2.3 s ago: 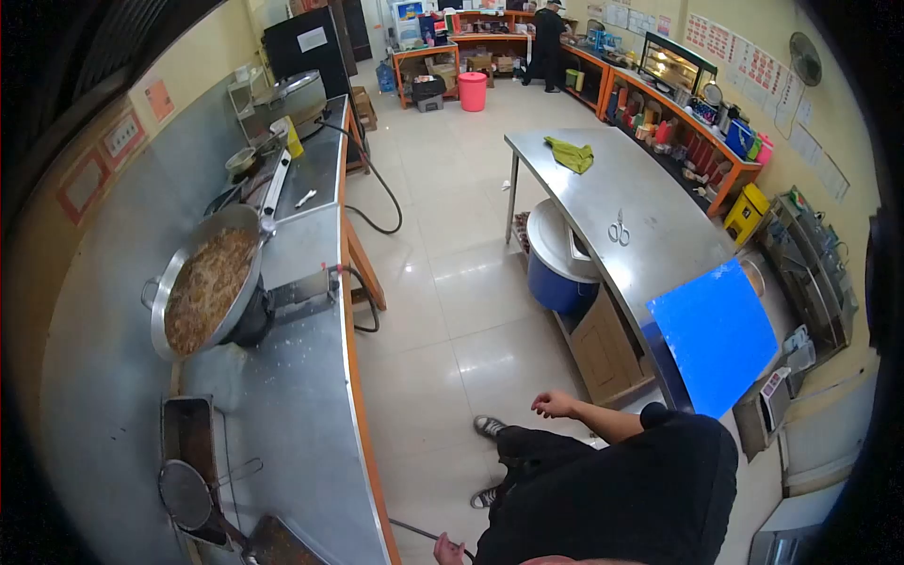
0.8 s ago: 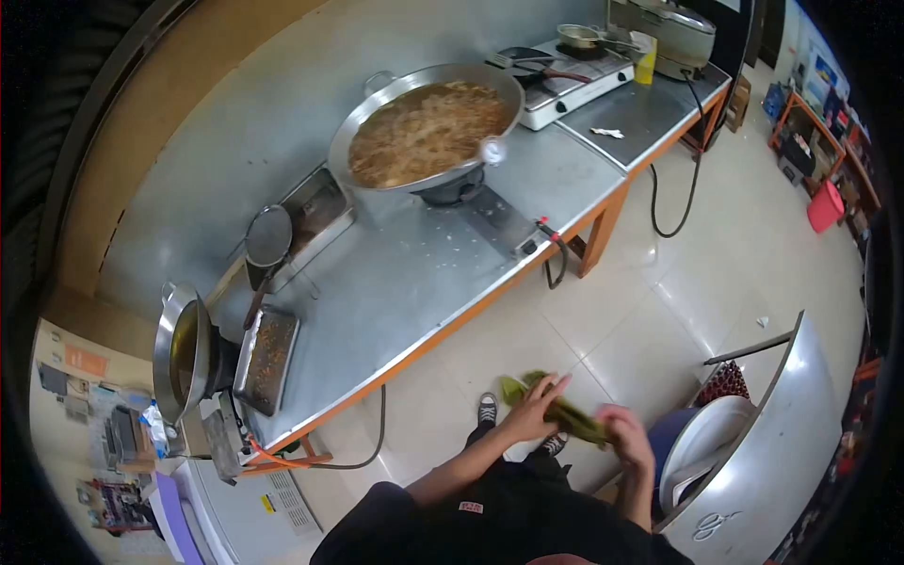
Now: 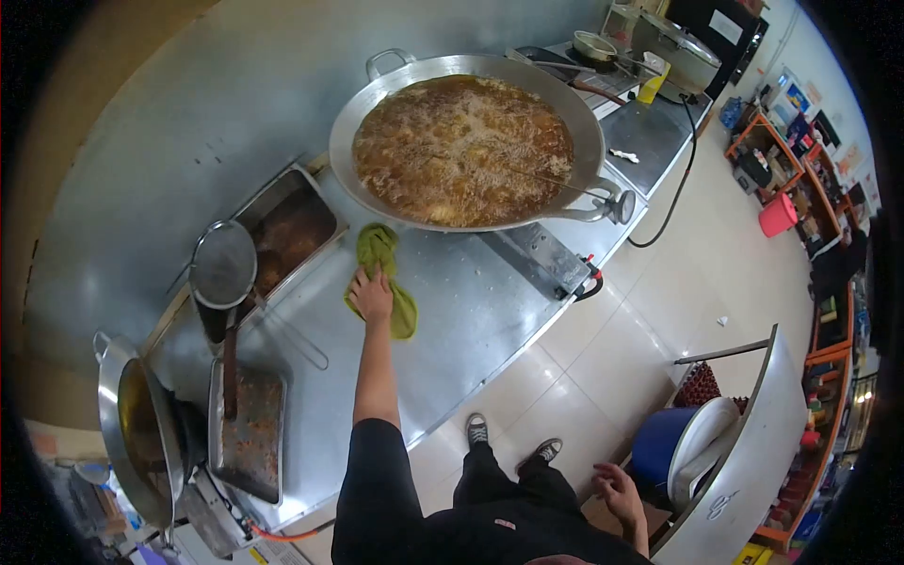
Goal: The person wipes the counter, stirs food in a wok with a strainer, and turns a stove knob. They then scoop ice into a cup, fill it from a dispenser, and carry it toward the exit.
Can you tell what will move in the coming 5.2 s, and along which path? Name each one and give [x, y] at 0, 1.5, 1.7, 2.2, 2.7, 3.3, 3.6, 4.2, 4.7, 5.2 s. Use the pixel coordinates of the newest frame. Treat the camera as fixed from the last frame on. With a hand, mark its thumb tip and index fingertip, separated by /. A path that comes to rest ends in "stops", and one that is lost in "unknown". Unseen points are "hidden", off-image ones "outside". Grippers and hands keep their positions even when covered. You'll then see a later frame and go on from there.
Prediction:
green cloth: [380, 280] [765, 481] [742, 482] [718, 483] [670, 509] [784, 481] stops
fine mesh strainer with wire handle: [223, 264] [223, 264] [223, 264] [223, 264] [223, 264] [223, 264] [223, 264] [220, 271] [165, 186] [517, 45]
left hand: [385, 281]/[373, 263] [743, 489]/[743, 479] [690, 464]/[692, 457] [524, 294]/[518, 276] [594, 376]/[594, 374] [608, 435]/[601, 431] [433, 527]/[428, 523] [431, 559]/[433, 553] [409, 542]/[411, 537] [411, 510]/[413, 506]
right hand: [601, 479]/[598, 468] [743, 495]/[743, 486] [748, 475]/[744, 468] [716, 490]/[713, 484] [660, 523]/[658, 519] [777, 488]/[779, 485] [736, 425]/[737, 419] [284, 353]/[293, 357] [286, 339]/[267, 323] [692, 151]/[676, 122]

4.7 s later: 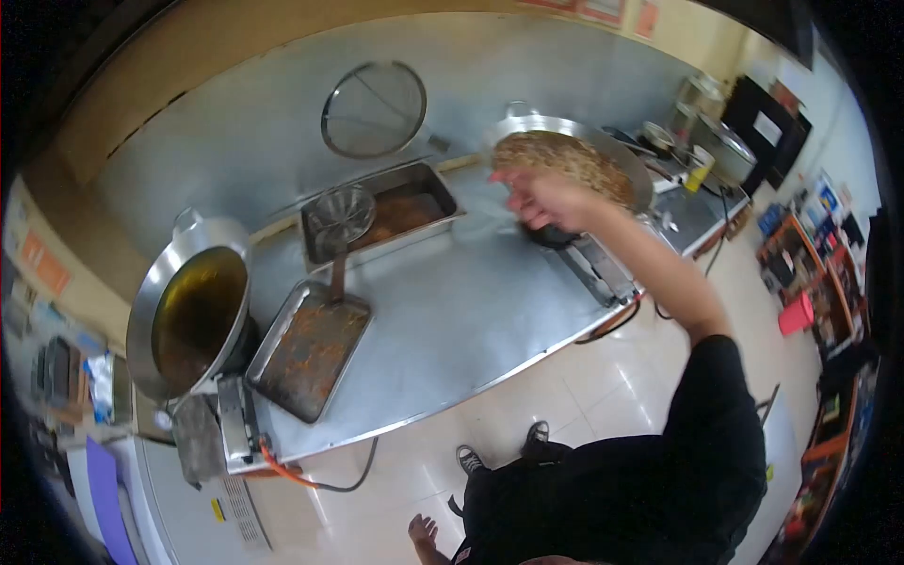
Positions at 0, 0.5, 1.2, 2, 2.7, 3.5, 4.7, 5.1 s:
fine mesh strainer with wire handle: [374, 110] [615, 118] [604, 167] [609, 161] [596, 148] [567, 156] [582, 158] [570, 159]
left hand: [417, 516]/[419, 515] [438, 475]/[438, 475] [480, 495]/[477, 492] [462, 483]/[459, 482] [439, 493]/[440, 492] [425, 480]/[427, 479] [509, 480]/[507, 479] [516, 484]/[515, 482]
right hand: [518, 186]/[498, 182] [706, 190]/[698, 174] [700, 195]/[685, 196] [699, 200]/[690, 203] [691, 203]/[684, 194] [680, 216]/[669, 198] [687, 172]/[672, 174] [673, 165]/[669, 173]

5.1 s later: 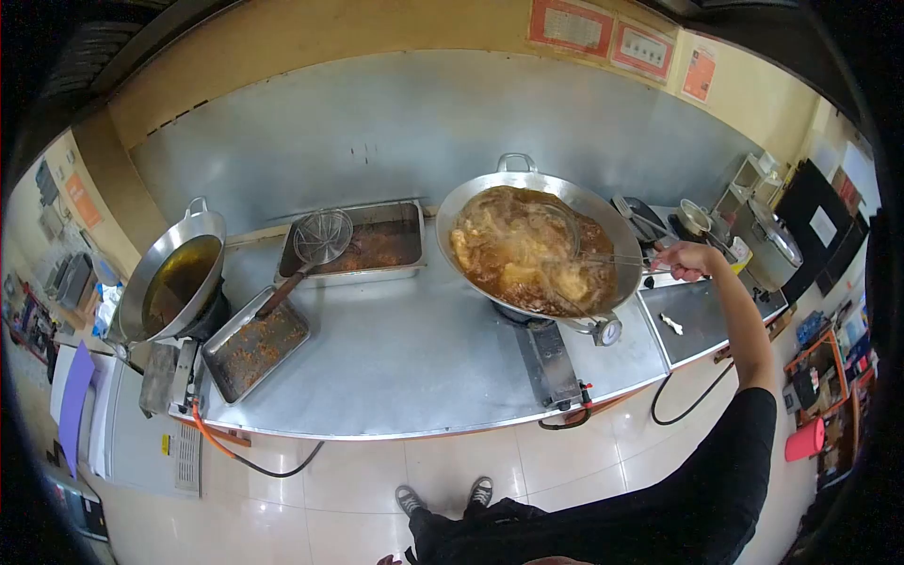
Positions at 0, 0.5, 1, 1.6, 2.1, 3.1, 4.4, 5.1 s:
fine mesh strainer with wire handle: [544, 230] [533, 230] [546, 227] [533, 217] [503, 240] [432, 241] [437, 220] [442, 243]
left hand: [386, 533]/[390, 531] [372, 530]/[376, 527] [364, 528]/[369, 526] [343, 527]/[349, 525] [337, 531]/[342, 530] [326, 523]/[331, 523] [316, 503]/[323, 502] [325, 514]/[334, 512]
right hand: [660, 259]/[653, 269] [651, 277]/[639, 280] [652, 295]/[640, 295] [645, 298]/[636, 280] [648, 342]/[637, 310] [572, 300]/[563, 280] [536, 321]/[528, 312] [527, 318]/[530, 309]

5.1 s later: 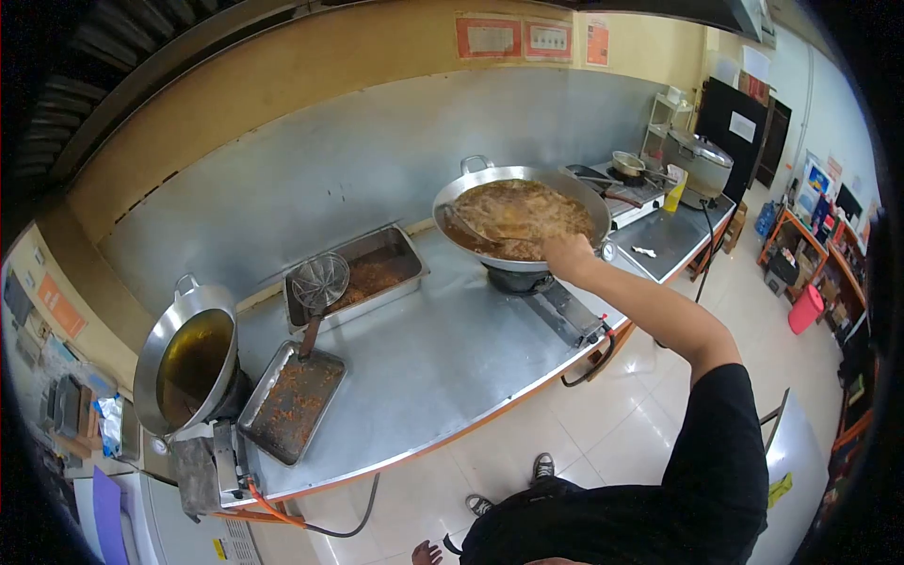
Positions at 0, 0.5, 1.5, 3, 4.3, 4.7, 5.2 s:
fine mesh strainer with wire handle: [469, 225] [457, 219] [491, 205] [490, 240] [533, 173] [550, 180] [558, 189]
left hand: [426, 540]/[432, 534] [421, 539]/[425, 536] [430, 541]/[434, 540] [437, 542]/[439, 541] [434, 545]/[437, 542] [440, 517]/[441, 516] [455, 527]/[456, 527]
right hand: [555, 255]/[552, 250] [569, 271]/[559, 261] [634, 226]/[618, 228] [592, 246]/[591, 243] [653, 205]/[644, 211] [635, 222]/[642, 220] [645, 203]/[639, 199]

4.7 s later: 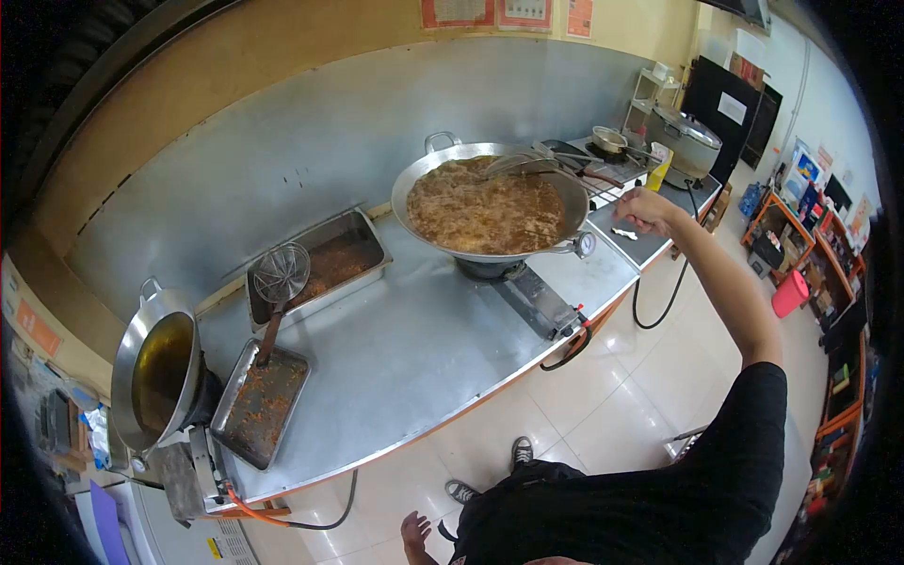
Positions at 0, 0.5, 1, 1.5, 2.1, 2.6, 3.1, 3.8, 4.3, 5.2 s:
fine mesh strainer with wire handle: [517, 164] [531, 173] [522, 221] [515, 217] [539, 177] [528, 195] [532, 185] [518, 143] [399, 140] [276, 277]
shallow metal tray with crumbs: [260, 403] [260, 403] [260, 403] [260, 403] [260, 403] [260, 403] [260, 403] [260, 403] [260, 403] [285, 403]
left hand: [413, 515]/[416, 512] [430, 523]/[432, 522] [435, 519]/[436, 518] [441, 513]/[442, 511] [425, 515]/[426, 514] [422, 530]/[424, 529] [413, 525]/[414, 524] [412, 537]/[414, 535] [399, 549]/[401, 546] [331, 447]/[328, 450]
right hand: [616, 215]/[625, 213] [629, 192]/[621, 187] [639, 205]/[626, 209] [652, 214]/[651, 216] [646, 209]/[645, 204] [662, 242]/[659, 235] [683, 256]/[681, 252] [639, 215]/[631, 205] [496, 225]/[484, 226] [284, 344]/[281, 349]

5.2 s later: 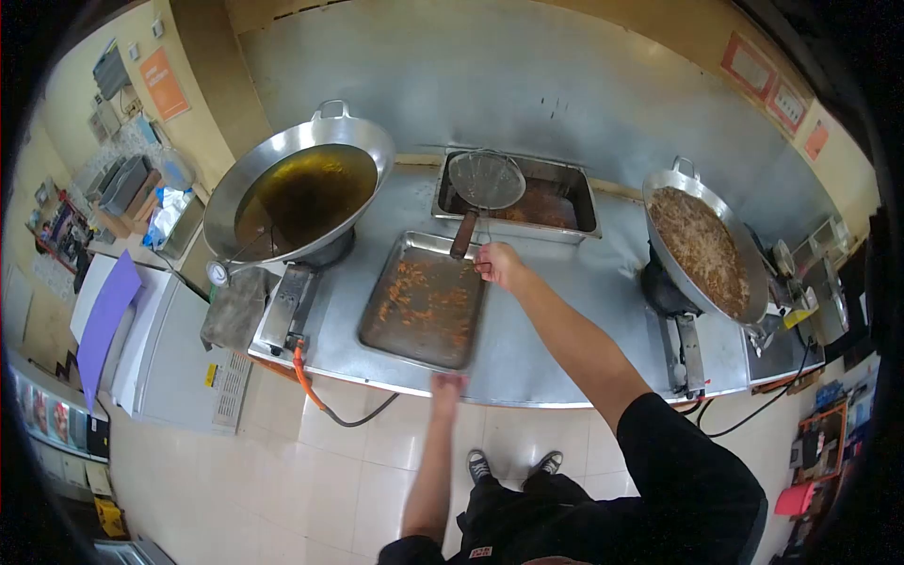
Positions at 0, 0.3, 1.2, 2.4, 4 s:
shallow metal tray with crumbs: [424, 299] [468, 296] [479, 293] stops
left hand: [451, 371]/[445, 371] [510, 363]/[504, 362] [459, 431]/[467, 430] [488, 550]/[491, 548] [477, 548]/[474, 541]
right hand: [486, 249]/[479, 252] [475, 247]/[470, 255] [684, 399]/[680, 398] [690, 389]/[685, 391] [686, 406]/[674, 411]

